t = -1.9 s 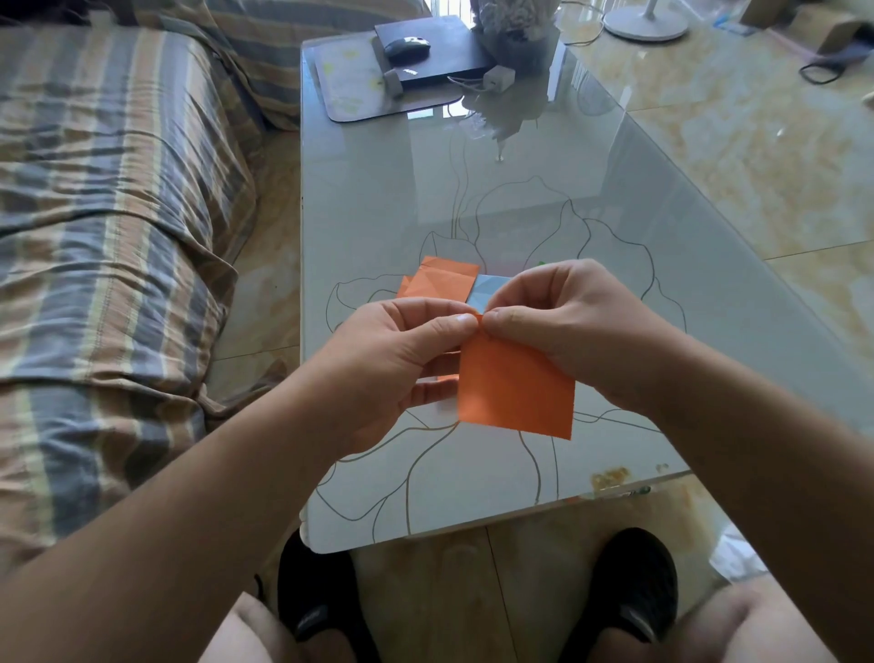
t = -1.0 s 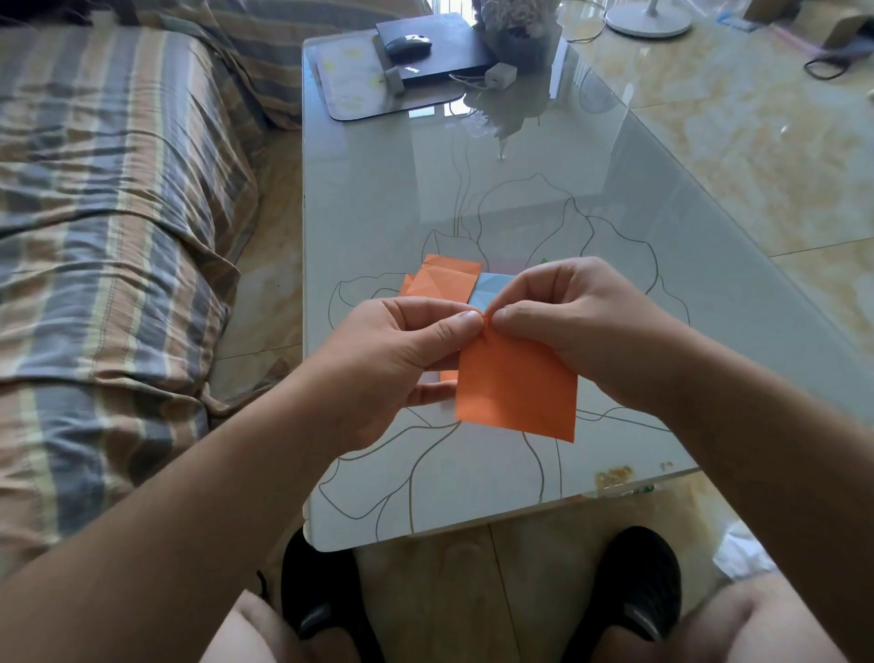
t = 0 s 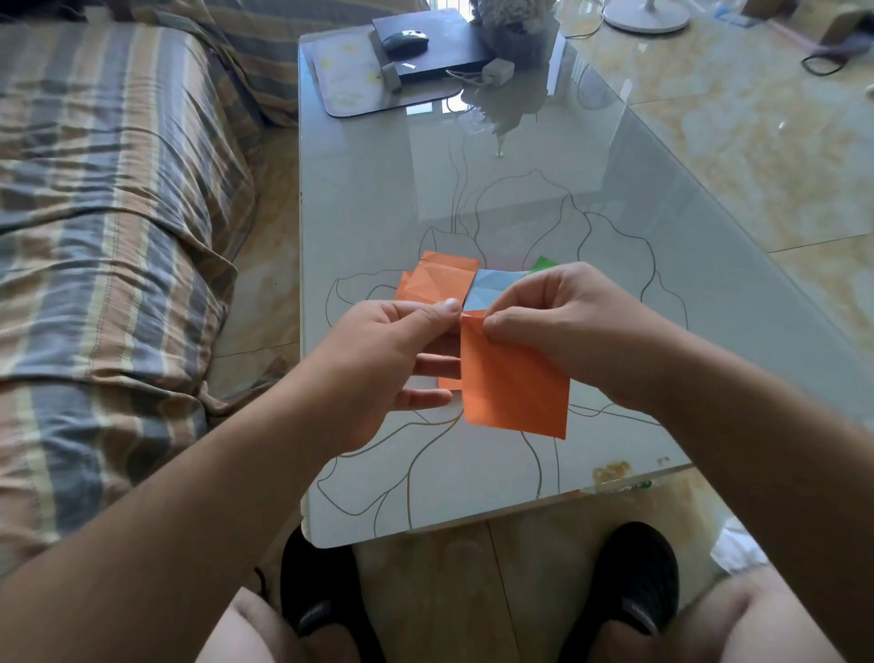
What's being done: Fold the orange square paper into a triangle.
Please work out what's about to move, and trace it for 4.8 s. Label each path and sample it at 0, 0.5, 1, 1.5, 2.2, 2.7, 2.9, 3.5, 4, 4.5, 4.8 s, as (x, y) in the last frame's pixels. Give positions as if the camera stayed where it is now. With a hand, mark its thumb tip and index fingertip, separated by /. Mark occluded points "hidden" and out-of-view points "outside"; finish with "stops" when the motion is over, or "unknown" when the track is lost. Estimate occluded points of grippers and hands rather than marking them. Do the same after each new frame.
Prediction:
orange square paper: (513, 381) (520, 390) (522, 397) (518, 402) (516, 410) (529, 416) (529, 418) (520, 402) (476, 297) (474, 284) (490, 282)
left hand: (462, 307)/(478, 338) (469, 336)/(474, 331) (469, 340)/(474, 342) (471, 341)/(473, 355) (475, 349)/(474, 363) (483, 355)/(480, 368) (487, 361)/(478, 375) (470, 350)/(473, 366) (441, 315)/(436, 321) (444, 320)/(436, 304) (462, 301)/(452, 302)
right hand: (485, 323)/(480, 337) (486, 325)/(480, 343) (488, 328)/(478, 349) (486, 334)/(477, 355) (476, 348)/(476, 368) (485, 355)/(483, 374) (479, 360)/(482, 372) (480, 356)/(472, 297) (498, 336)/(479, 285) (494, 280)/(498, 292) (497, 272)/(516, 285)

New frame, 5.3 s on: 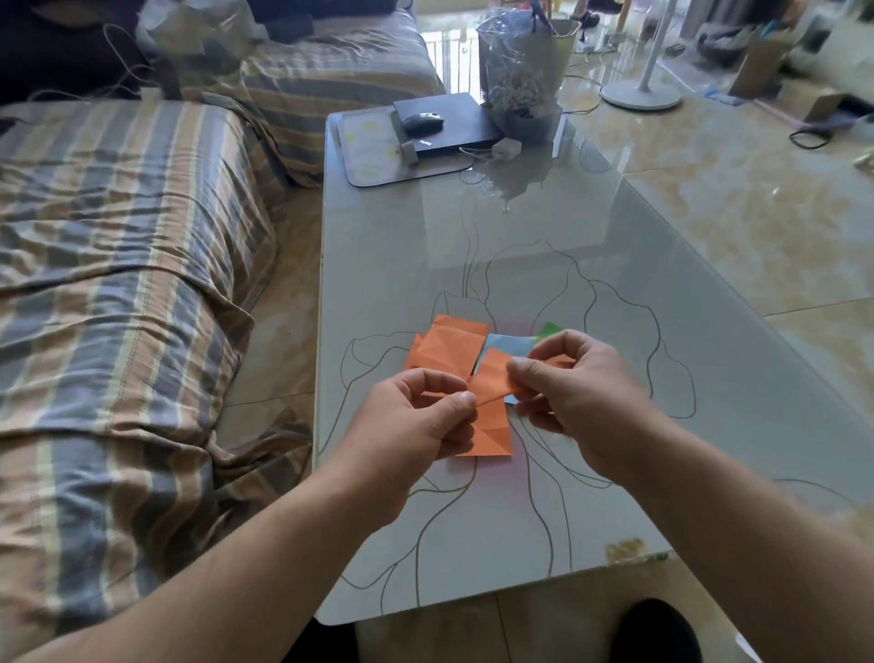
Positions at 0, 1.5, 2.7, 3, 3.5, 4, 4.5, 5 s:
orange square paper: (493, 377) (468, 381) (486, 438) (516, 396) (508, 412) (475, 424) (474, 422) (437, 370)
left hand: (470, 399)/(466, 393) (427, 359)/(425, 364) (480, 392)/(482, 395) (481, 380)/(479, 393) (478, 383)/(479, 386) (470, 380)/(463, 378) (472, 361)/(467, 361) (421, 318)/(421, 322)
right hand: (507, 361)/(528, 360) (521, 370)/(525, 376) (485, 381)/(488, 385) (521, 334)/(539, 341) (509, 353)/(521, 360) (473, 374)/(470, 386) (475, 374)/(478, 393) (491, 384)/(494, 400)

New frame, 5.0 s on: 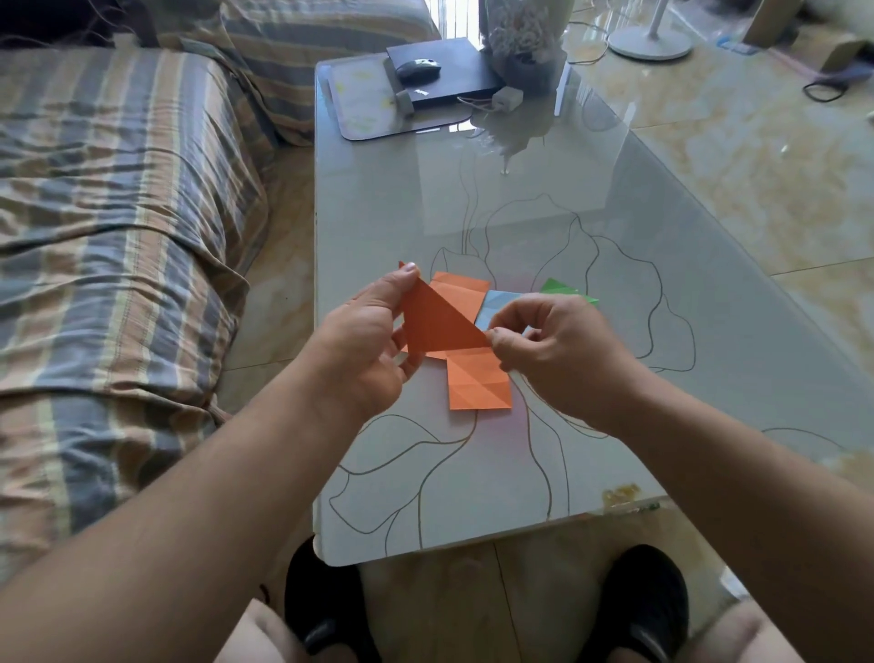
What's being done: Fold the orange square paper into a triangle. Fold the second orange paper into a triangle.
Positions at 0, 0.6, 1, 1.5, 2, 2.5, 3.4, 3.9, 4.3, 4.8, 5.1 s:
orange square paper: (437, 321) (464, 260) (511, 289) (503, 293) (523, 271) (531, 268) (494, 234) stops
orange square paper: (463, 294) (463, 294) (463, 294) (463, 294) (463, 294) (463, 294) (463, 294) (458, 305) (457, 330) (447, 333) (455, 318)
orange square paper: (434, 354) (434, 354) (434, 354) (434, 354) (434, 354) (434, 354) (434, 354) (434, 354) (434, 354) (424, 390) (421, 368)
light blue square paper: (497, 308) (497, 308) (497, 308) (497, 308) (497, 308) (497, 308) (497, 308) (497, 308) (517, 283) (507, 314) (514, 356)
left hand: (420, 268)/(420, 273) (432, 288)/(431, 286) (478, 323)/(455, 291) (468, 321)/(457, 315) (479, 294)/(477, 294) (486, 296)/(484, 290) (438, 266)/(442, 264) (449, 307)/(452, 289) (433, 321)/(451, 300) (453, 368)/(414, 329) (432, 320)/(424, 298)
right hand: (492, 334)/(495, 350) (520, 277)/(518, 307) (482, 311)/(491, 330) (535, 309)/(540, 325) (547, 292)/(551, 313) (553, 296)/(560, 293) (520, 240)/(519, 241) (494, 274)/(512, 263) (518, 322)/(517, 301) (460, 333)/(479, 307) (477, 318)/(480, 317)

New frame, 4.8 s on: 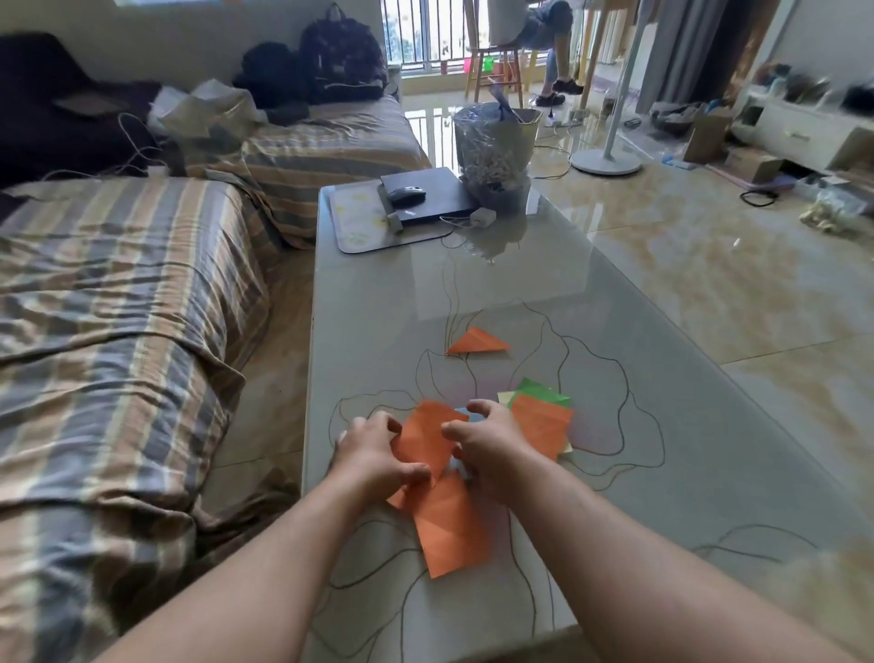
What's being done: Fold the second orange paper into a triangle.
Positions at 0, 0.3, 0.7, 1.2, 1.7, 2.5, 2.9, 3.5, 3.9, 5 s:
orange square paper: (427, 436) (433, 424) (462, 411) (467, 425) (452, 418) (447, 405) (438, 403) (440, 426) (453, 437) (451, 432)
orange square paper: (406, 495) (397, 476) (415, 474) (403, 490) stops
light blue square paper: (468, 435) (475, 471) stops
left hand: (436, 469)/(399, 429) (414, 423)/(407, 403) (411, 424)/(410, 420) (432, 386)/(428, 395) (433, 408)/(428, 383) (421, 402)/(433, 388) (431, 405)/(430, 383) (442, 433)/(454, 394) (438, 404)/(454, 401) (441, 404)/(443, 385)
right hand: (441, 435)/(459, 407) (456, 420)/(459, 419) (487, 415)/(492, 410) (491, 427)/(496, 421) (480, 416)/(482, 418) (496, 443)/(460, 408) (457, 448)/(450, 428) (460, 410)/(482, 414) (460, 412)/(473, 390) (474, 421)/(483, 409)

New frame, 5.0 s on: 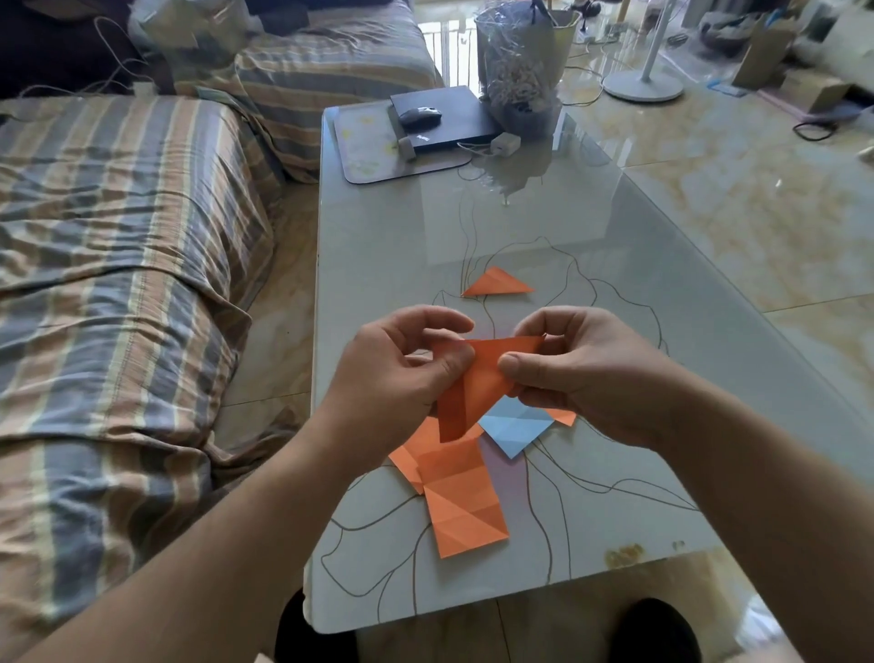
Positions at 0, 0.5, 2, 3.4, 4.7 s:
orange square paper: (479, 381) (481, 363) (481, 374) (478, 360) (466, 345)
left hand: (463, 349)/(466, 328) (500, 392)/(471, 338) (475, 350)/(476, 357) (465, 338)/(467, 348) (457, 324)/(455, 329)
right hand: (503, 369)/(511, 355) (493, 347)/(517, 355) (532, 340)/(536, 327) (552, 298)/(550, 295) (469, 357)/(475, 322)

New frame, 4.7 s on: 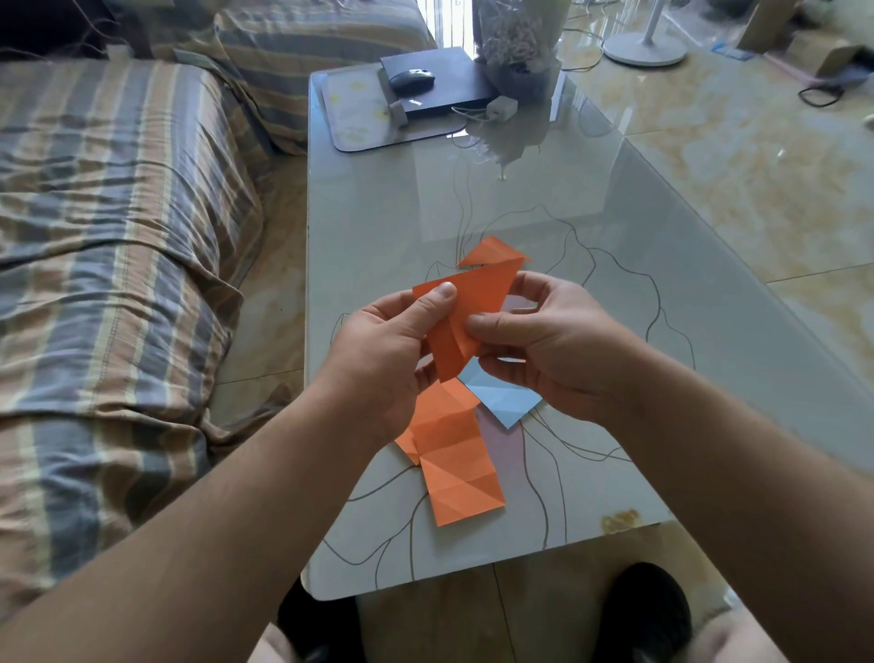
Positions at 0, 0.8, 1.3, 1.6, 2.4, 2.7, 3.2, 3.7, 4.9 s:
orange square paper: (462, 312) (440, 295) (469, 309) (467, 298) (455, 324) (455, 354) (466, 352) (470, 340) (458, 329)
left hand: (451, 289)/(449, 295) (428, 277)/(426, 283) (466, 294)/(466, 294) (477, 319)/(471, 305) (468, 330)/(467, 319) (474, 327)/(470, 323) (471, 333)/(474, 330) (461, 324)/(466, 323) (440, 309)/(447, 312)
right hand: (465, 323)/(471, 288) (461, 370)/(452, 327) (474, 316)/(489, 327) (478, 309)/(493, 320) (491, 345)/(474, 323) (486, 335)/(480, 337) (482, 335)/(478, 339) (492, 325)/(486, 331) (508, 313)/(527, 311)

